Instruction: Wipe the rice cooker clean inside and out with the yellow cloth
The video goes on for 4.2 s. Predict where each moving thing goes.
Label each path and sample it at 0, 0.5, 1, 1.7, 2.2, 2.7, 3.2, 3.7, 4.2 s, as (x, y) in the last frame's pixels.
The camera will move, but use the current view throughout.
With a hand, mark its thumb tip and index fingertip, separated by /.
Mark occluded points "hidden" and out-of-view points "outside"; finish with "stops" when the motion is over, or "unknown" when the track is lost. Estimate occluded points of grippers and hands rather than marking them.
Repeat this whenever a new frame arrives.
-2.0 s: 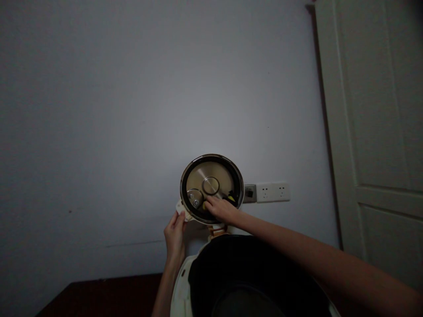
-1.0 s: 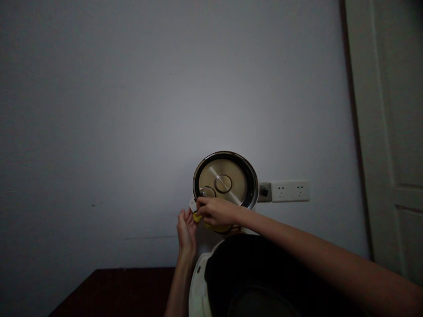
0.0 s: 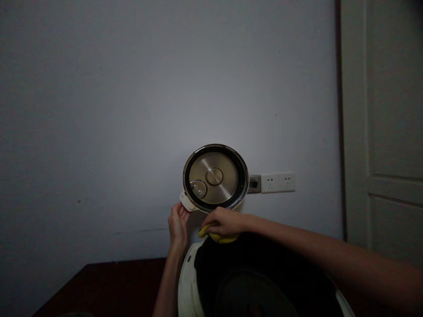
yellow cloth with dark trim: (219, 235) (222, 224) (175, 178) (211, 145) (234, 159) (235, 193) (215, 211) (209, 211) (243, 196)
left hand: (180, 205)/(185, 199) (179, 205)/(185, 200) (189, 202)/(187, 197) stops
right hand: (208, 233)/(201, 231) (211, 221)/(202, 213) (181, 184)/(177, 184) (215, 152)/(212, 151) (238, 169)/(232, 162) (234, 199)/(233, 190) (211, 212)/(211, 207) (215, 219)/(206, 214) (253, 197)/(243, 198)

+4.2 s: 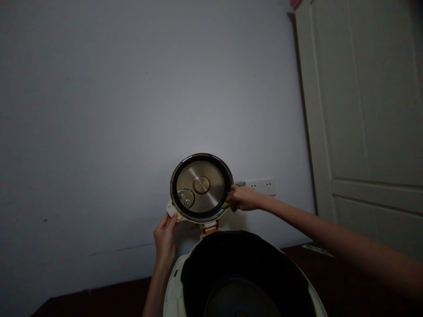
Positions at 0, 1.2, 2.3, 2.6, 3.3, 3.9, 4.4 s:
yellow cloth with dark trim: (229, 203) (207, 210) (184, 171) (204, 163) (201, 218) (193, 170) (194, 194)
right hand: (238, 204)/(229, 206) (213, 216)/(204, 208) (190, 173)/(184, 172) (211, 167)/(206, 165) (196, 218)/(197, 212) (199, 172)/(195, 171) (199, 201)/(195, 194)

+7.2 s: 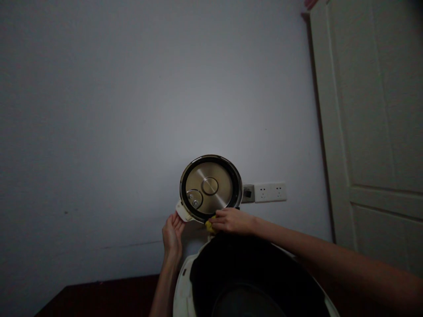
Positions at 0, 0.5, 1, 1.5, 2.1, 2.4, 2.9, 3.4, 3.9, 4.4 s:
yellow cloth with dark trim: (212, 225) (177, 186) (216, 166) (222, 208) (190, 189) (204, 170) (200, 192) (209, 196) (206, 169) (205, 195)
left hand: (173, 216)/(180, 209) (181, 211)/(183, 209) (184, 213)/(181, 207) stops
right hand: (217, 230)/(214, 228) (187, 193)/(179, 190) (222, 170)/(217, 168) (225, 208)/(223, 203) (194, 193)/(189, 190) (208, 173)/(203, 168) (205, 198)/(201, 193) (214, 201)/(210, 197) (211, 172)/(205, 168) (211, 204)/(205, 199)

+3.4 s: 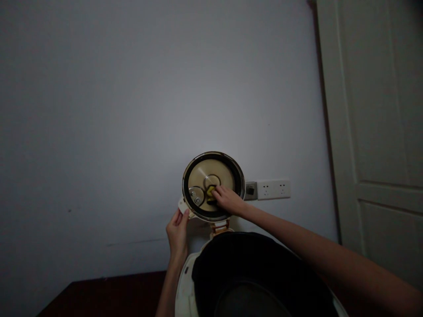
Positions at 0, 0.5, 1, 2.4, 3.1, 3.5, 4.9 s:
yellow cloth with dark trim: (211, 194) (208, 167) (208, 193) (216, 202) (225, 191) (203, 169) (209, 173)
right hand: (216, 199)/(212, 194) (213, 170)/(207, 165) (214, 202)/(207, 197) (221, 207)/(215, 206) (228, 197)/(226, 199) (208, 170)/(201, 165) (212, 176)/(210, 173)

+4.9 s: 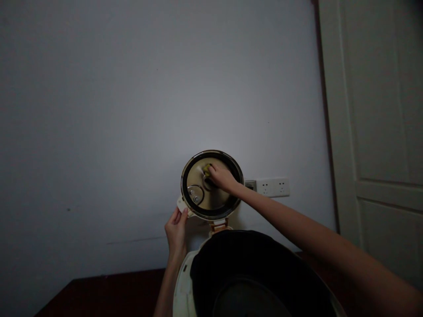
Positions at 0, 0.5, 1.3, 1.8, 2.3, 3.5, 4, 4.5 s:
yellow cloth with dark trim: (208, 172) (196, 181) (197, 181) (216, 171) (221, 201) outside outside (350, 303)
right hand: (211, 175)/(209, 172) (199, 185)/(195, 180) (201, 188)/(192, 182) (221, 175)/(212, 171) (214, 211)/(208, 212) (323, 303)/(324, 315) (306, 249)/(297, 242) unknown

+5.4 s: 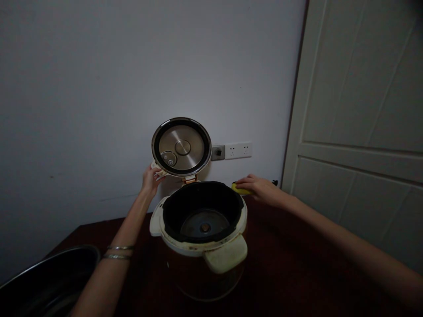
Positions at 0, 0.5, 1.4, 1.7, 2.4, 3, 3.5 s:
yellow cloth with dark trim: (243, 189) (249, 201) (252, 211) (251, 214) (247, 220) (237, 242) (230, 244)
left hand: (160, 171)/(159, 164) (160, 174)/(160, 170) (161, 186)/(158, 179) (162, 196)/(162, 189) (162, 207)/(162, 208) (165, 213)/(164, 221) (165, 210)/(166, 218)
right hand: (253, 193)/(235, 189) (256, 205)/(241, 203) (254, 216)/(247, 213) unknown

